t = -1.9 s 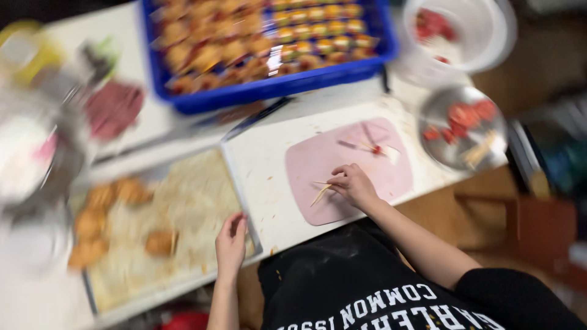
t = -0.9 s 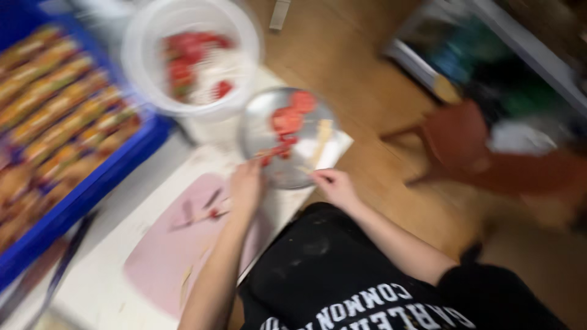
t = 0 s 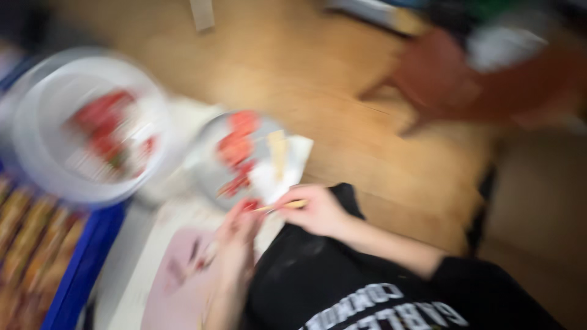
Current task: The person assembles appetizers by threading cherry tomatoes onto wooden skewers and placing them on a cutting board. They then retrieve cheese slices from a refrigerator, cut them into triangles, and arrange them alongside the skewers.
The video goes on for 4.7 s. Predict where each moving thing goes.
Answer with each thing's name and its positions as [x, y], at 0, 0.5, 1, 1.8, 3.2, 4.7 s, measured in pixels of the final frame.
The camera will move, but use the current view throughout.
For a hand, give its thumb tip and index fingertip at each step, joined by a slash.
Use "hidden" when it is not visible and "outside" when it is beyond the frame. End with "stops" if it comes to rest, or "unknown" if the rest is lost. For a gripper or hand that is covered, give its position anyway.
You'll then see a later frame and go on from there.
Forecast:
wooden skewer: [280, 206] [244, 230] [250, 225] [244, 248] hidden [234, 279]
wooden skewer: outside outside outside outside [296, 172] [225, 262]
cherry tomato: [249, 206] [230, 230] [243, 221] [244, 247] hidden hidden
left hand: [249, 216]/[249, 203] [228, 239]/[230, 223] [246, 227]/[241, 215] [219, 290]/[212, 285] [246, 191]/[242, 187] [219, 264]/[217, 255]
right hand: [281, 211]/[277, 207] [253, 230]/[243, 228] [254, 222]/[250, 224] [248, 237]/[251, 239] [309, 168]/[302, 168] [239, 252]/[235, 251]

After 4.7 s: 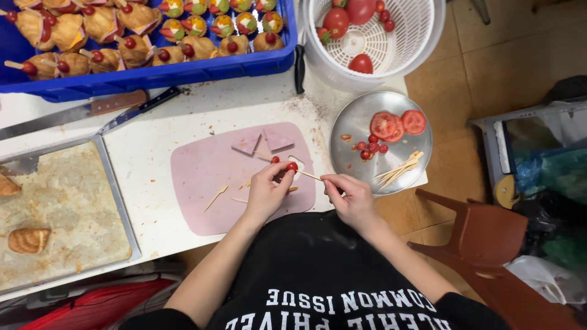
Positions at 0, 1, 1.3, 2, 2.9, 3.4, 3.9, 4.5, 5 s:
wooden skewer: [311, 176] [283, 178] [278, 175] [284, 170] [279, 171] stops
wooden skewer: [216, 197] [216, 197] [216, 197] [222, 190] [400, 187] [393, 176] [347, 184] [313, 185] [296, 180]
cherry tomato: [293, 167] [272, 178] [270, 174] [285, 170] stops
cherry tomato: hidden hidden hidden hidden hidden [365, 166] [324, 174] [300, 174] [288, 176]
left hand: [292, 172]/[294, 165] [267, 184]/[268, 171] [268, 181]/[269, 170] [226, 196]/[218, 187] [347, 155]/[357, 147] [359, 168]/[364, 165] [319, 175]/[327, 172] [299, 179]/[303, 170] [286, 180]/[288, 169]
right hand: [327, 182]/[323, 178] [281, 180]/[279, 176] [285, 178]/[284, 175] [297, 174]/[296, 163] [411, 191]/[404, 187] [404, 184]/[393, 179] [362, 186]/[352, 185] [323, 186]/[319, 181] [295, 184]/[294, 178]

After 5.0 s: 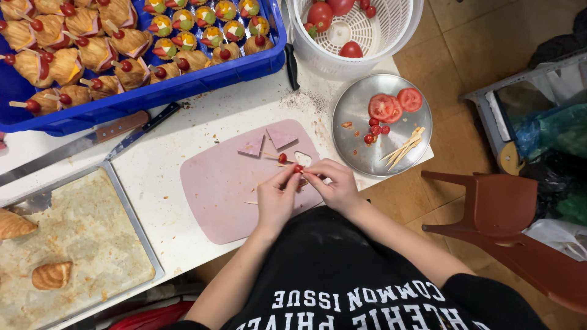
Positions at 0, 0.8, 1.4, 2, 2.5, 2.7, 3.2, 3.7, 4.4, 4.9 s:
wooden skewer: [307, 171] [252, 164] stops
wooden skewer: [252, 203] [267, 205] [430, 140] [410, 140] [374, 148] [357, 153] [311, 175] [310, 184] [328, 195] [293, 167]
cherry tomato: [298, 169] [257, 161] stops
cherry tomato: hidden hidden hidden [371, 136] [351, 146] [334, 150] [295, 168] [293, 178] [321, 197] [290, 173]
left hand: [297, 174]/[297, 164] [258, 207]/[256, 204] [371, 144]/[373, 133] [356, 138]/[358, 136] [341, 155]/[343, 148] [328, 159]/[330, 150] [298, 175]/[298, 166] [294, 180]/[294, 171] [316, 203]/[310, 191] [249, 239]/[238, 232]
right hand: [306, 176]/[305, 170] [335, 173]/[333, 167] [441, 140]/[422, 143] [419, 139]/[401, 142] [393, 147]/[373, 150] [374, 151]/[356, 154] [321, 173]/[316, 173] [315, 178]/[308, 177] [331, 190]/[328, 189] [299, 162]/[297, 158]

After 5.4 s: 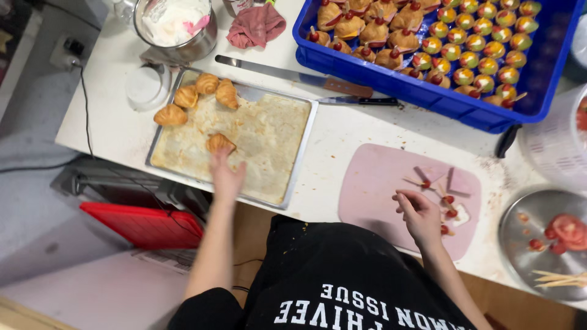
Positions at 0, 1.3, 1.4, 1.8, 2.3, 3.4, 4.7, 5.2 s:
small filled croissant: [219, 144] [242, 140] stops
ham triangle: [431, 173] [431, 173] [431, 173] [431, 173] [431, 173] [376, 178] [377, 166] [377, 166]
ham triangle: [459, 183] [459, 183] [459, 183] [459, 183] [456, 180] [391, 191] [397, 189] [397, 189]
left hand: [246, 162]/[229, 144] [249, 160]/[236, 124] [254, 152]/[238, 115] [412, 177]/[418, 166] [416, 178]/[418, 174] [360, 189]/[366, 178] [352, 171]/[354, 166] [342, 177]/[345, 172]
right hand: [400, 197]/[397, 193] [407, 233]/[412, 230] [433, 233]/[437, 229] [444, 191]/[454, 182] [445, 189]/[446, 186] [384, 210]/[388, 203] [418, 173]/[422, 167] [424, 191]/[428, 179]

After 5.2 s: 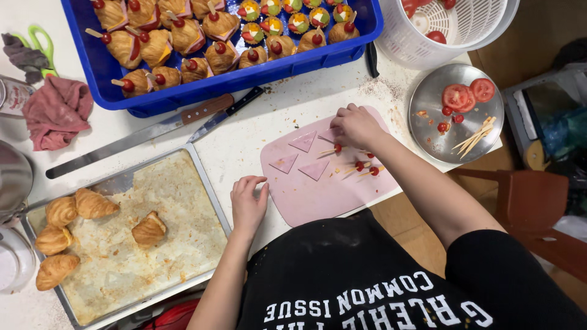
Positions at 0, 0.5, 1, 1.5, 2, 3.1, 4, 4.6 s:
ham triangle: hidden hidden [299, 199] [293, 191] [287, 188] [282, 189] stops
ham triangle: [327, 137] [329, 138] [305, 198] [329, 201] [326, 193] hidden hidden [336, 189]
orange and blue cheese packet: hidden hidden hidden hidden hidden outside outside [404, 136]
left hand: [267, 187]/[265, 181] [273, 190]/[271, 183] [294, 199]/[296, 195] [281, 184]/[284, 182] [281, 192]/[269, 179] [315, 176]/[306, 170] [325, 174]/[318, 169] [382, 155]/[377, 142]
right hand: [338, 143]/[335, 130] [335, 140]/[334, 132] [307, 198]/[306, 193] [331, 192]/[331, 189] [331, 188]/[331, 183] outside outside [416, 125]/[395, 119]

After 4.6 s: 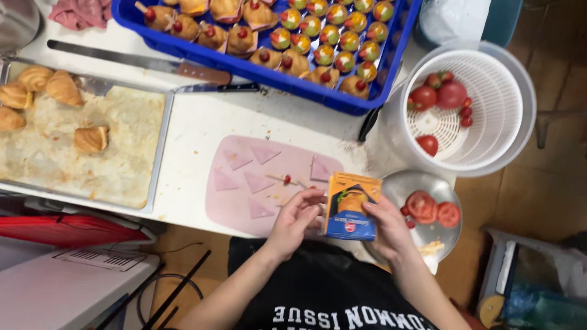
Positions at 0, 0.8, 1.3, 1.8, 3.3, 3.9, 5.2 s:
orange and blue cheese packet: [352, 206] [284, 236] [292, 232] [466, 127] hidden hidden hidden
yellow cheese slice: hidden hidden hidden [276, 166] [352, 299] outside outside
left hand: [317, 208]/[322, 195] [248, 234]/[250, 221] [271, 234]/[276, 230] [264, 170]/[265, 156] [352, 298]/[360, 291] outside outside
right hand: [366, 204]/[357, 188] [313, 217]/[291, 210] [324, 222]/[314, 204] [486, 133]/[489, 120] outside outside outside

